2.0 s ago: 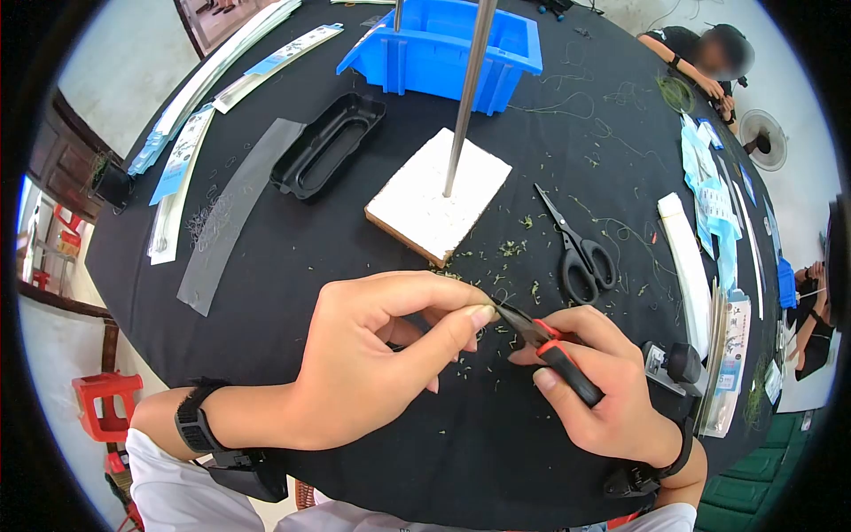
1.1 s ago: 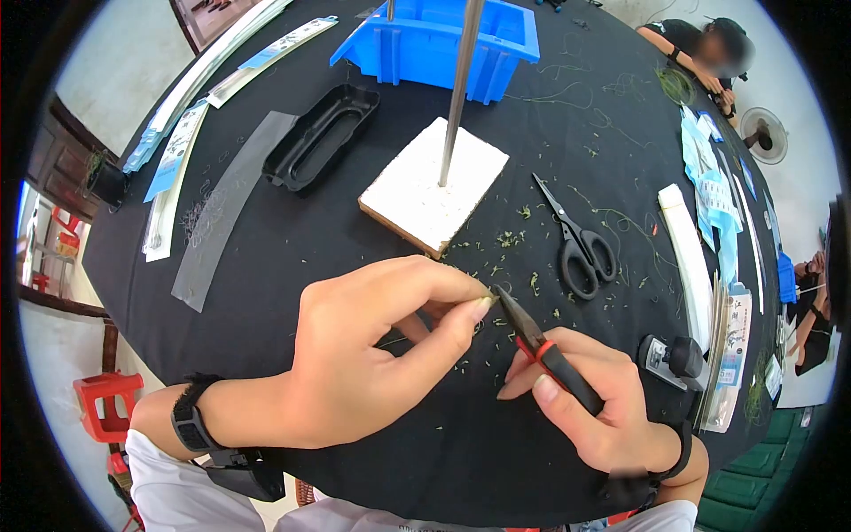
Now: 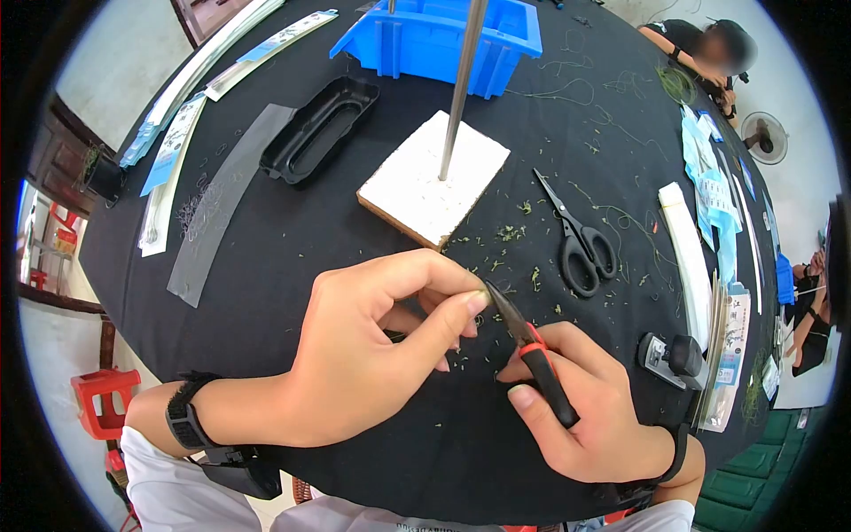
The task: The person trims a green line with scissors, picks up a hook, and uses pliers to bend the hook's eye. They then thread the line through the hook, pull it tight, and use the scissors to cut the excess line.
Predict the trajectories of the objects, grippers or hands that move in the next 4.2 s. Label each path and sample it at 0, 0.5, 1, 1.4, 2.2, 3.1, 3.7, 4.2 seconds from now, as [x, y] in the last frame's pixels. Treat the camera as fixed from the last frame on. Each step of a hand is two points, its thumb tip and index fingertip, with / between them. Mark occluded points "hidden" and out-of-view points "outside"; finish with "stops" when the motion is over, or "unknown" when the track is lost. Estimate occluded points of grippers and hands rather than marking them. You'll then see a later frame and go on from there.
red and black needle-nose pliers: [531, 346] [537, 342] [539, 347] [561, 316] [554, 332] [558, 335] [561, 326] [518, 384]
fishing hook with green line: [487, 291] [498, 287] [495, 296] [489, 266] [497, 292] [495, 306] [493, 282] [526, 350]
left hand: [471, 301]/[475, 295] [472, 300]/[477, 292] [472, 312]/[479, 304] [459, 268]/[469, 278] [477, 289]/[484, 297] [473, 306]/[477, 310] [467, 284]/[472, 281] [498, 348]/[500, 339]
right hand: [511, 392]/[518, 367] [533, 384]/[525, 396] [528, 388]/[530, 398] [541, 362]/[550, 324] [529, 367]/[553, 347] [531, 364]/[551, 343] [534, 369]/[556, 342] [530, 390]/[550, 363]

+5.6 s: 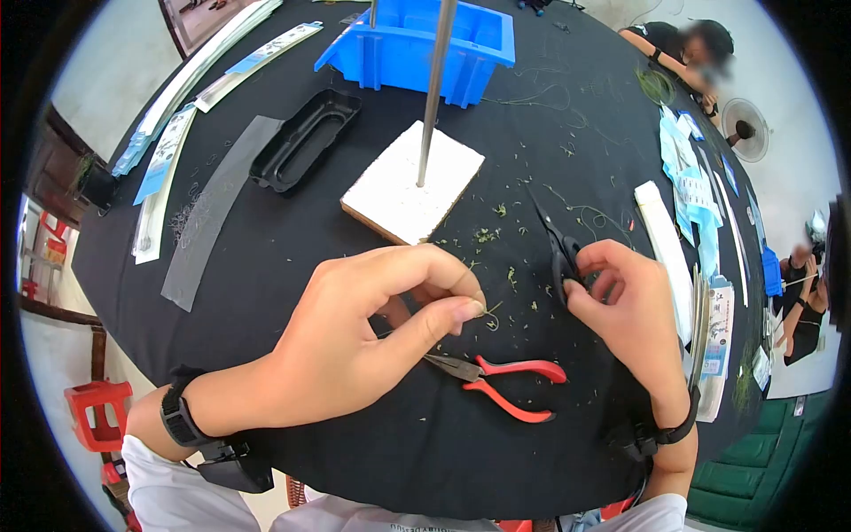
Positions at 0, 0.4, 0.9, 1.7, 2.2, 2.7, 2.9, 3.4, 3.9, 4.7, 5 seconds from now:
black scissors: [562, 251] [547, 331] [527, 343] [526, 337] [525, 334] [528, 333] [526, 335] [532, 351] [528, 351] [524, 345] [561, 260]
fishing hook with green line: [491, 317] [477, 297] [476, 291] [471, 282] [465, 276] [477, 272] [474, 279] [483, 298] [478, 297] [473, 290] [479, 303]
left hand: [464, 307]/[461, 304] [451, 269]/[443, 277] [451, 270]/[443, 278] [448, 252]/[438, 269] [446, 252]/[441, 266] [443, 268]/[439, 262] [449, 275]/[442, 265] [458, 287]/[451, 281] [457, 289]/[449, 288] stops
right hand: [573, 297]/[581, 273] [547, 420]/[530, 344] [540, 392]/[526, 347] [532, 383]/[530, 351] [535, 377]/[535, 351] [536, 380]/[533, 352] [531, 381]/[537, 351] [542, 409]/[538, 358] [537, 397]/[532, 354] [531, 384]/[538, 355] [557, 305]/[570, 292]

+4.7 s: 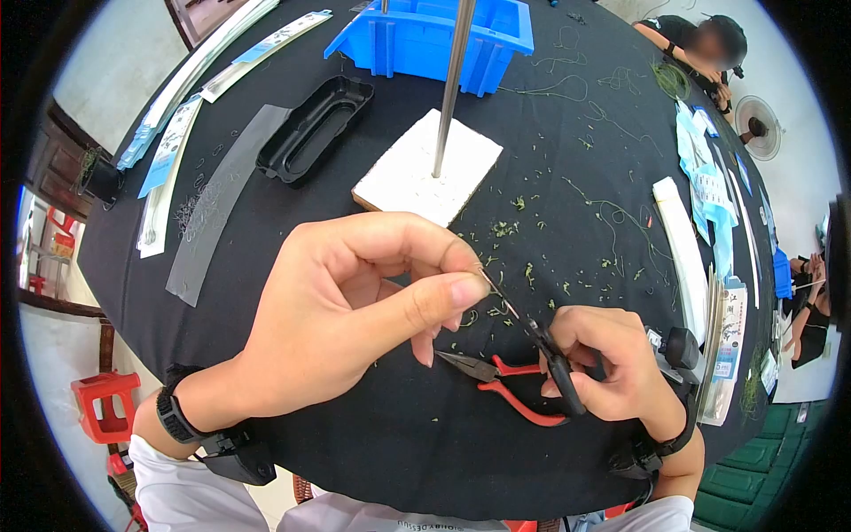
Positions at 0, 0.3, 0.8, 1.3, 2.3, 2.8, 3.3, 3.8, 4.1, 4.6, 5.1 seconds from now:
black scissors: [543, 346] [581, 257] [566, 227] stops
fishing hook with green line: [495, 290] [500, 304] [521, 346] [468, 407] [474, 336] [495, 341] [558, 216] [536, 367] [547, 325] [527, 334] [525, 338]
left hand: [475, 285]/[469, 282] [473, 292]/[467, 283] [482, 338]/[485, 321] [436, 439]/[418, 437] [443, 360]/[450, 323] [463, 343]/[468, 328] [296, 203]/[332, 201] [506, 418]/[533, 371] [494, 238]/[536, 291] [505, 347]/[498, 360] [505, 305]/[519, 298]
right hand: [547, 386]/[555, 356] [575, 303]/[590, 291] [528, 322]/[526, 291] [494, 326]/[499, 312] [495, 340]/[502, 322] [518, 339]/[523, 332] [648, 234]/[644, 243] [568, 363]/[581, 366] [574, 330]/[581, 326] [559, 336]/[566, 323] [555, 345]/[558, 341]

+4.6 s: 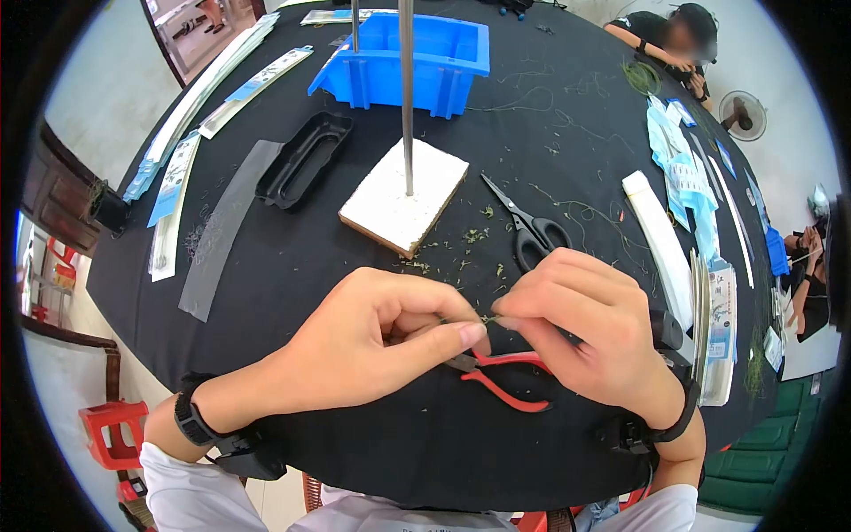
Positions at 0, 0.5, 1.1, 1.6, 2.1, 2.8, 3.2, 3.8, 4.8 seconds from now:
fishing hook with green line: [488, 319] [486, 322] [482, 322] [478, 312] [472, 297] [479, 308] stops
left hand: [468, 330]/[468, 345] [460, 292]/[478, 289] [470, 326]/[474, 333] [459, 315]/[468, 325] [452, 298]/[460, 309] [458, 311]/[469, 312] [449, 320]/[459, 315] [444, 311]/[456, 303] [443, 315]/[459, 305]
right hand: [519, 320]/[520, 306] [517, 328]/[514, 321] [509, 331]/[507, 312] [499, 321]/[495, 302] [505, 309]/[500, 292] [497, 304]/[483, 289] [499, 302]/[480, 300] [501, 297]/[474, 292] [501, 304]/[491, 287]

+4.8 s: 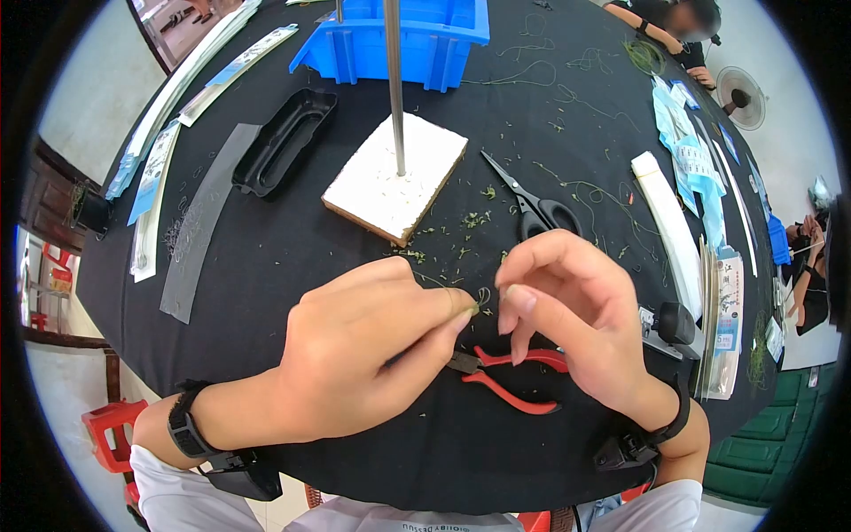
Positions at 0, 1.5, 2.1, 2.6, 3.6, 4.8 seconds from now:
right hand: [510, 303]/[498, 283] [505, 308]/[498, 292] [498, 323]/[496, 305] [499, 318]/[496, 305] [498, 311]/[498, 301] [498, 311]/[491, 302]

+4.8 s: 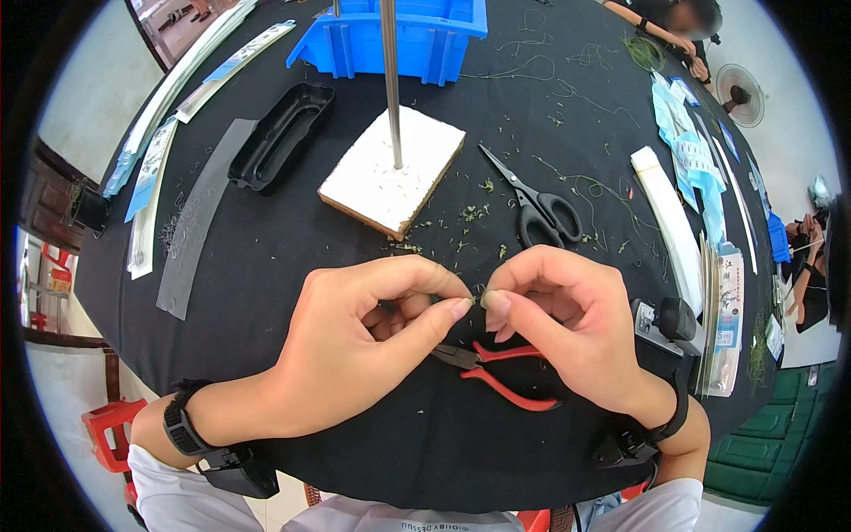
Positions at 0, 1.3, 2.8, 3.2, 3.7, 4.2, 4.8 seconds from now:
red and black needle-nose pliers: [488, 366] [521, 288] [526, 284] [540, 250] [533, 284] [525, 263] [516, 272]
fishing hook with green line: [479, 299] [439, 246] [454, 254] [465, 276] [485, 313] [464, 277] [439, 247]
left hand: [453, 311]/[450, 300] [422, 251]/[430, 257] [428, 265]/[437, 267] [443, 284]/[448, 286] [470, 322]/[475, 317] [445, 285]/[449, 285] [423, 255]/[431, 259]
right hand: [496, 305]/[490, 296] [511, 336]/[535, 314] [509, 310]/[534, 298] [517, 290]/[524, 264] [507, 313]/[509, 295] [506, 306]/[511, 274] [516, 300]/[526, 276]

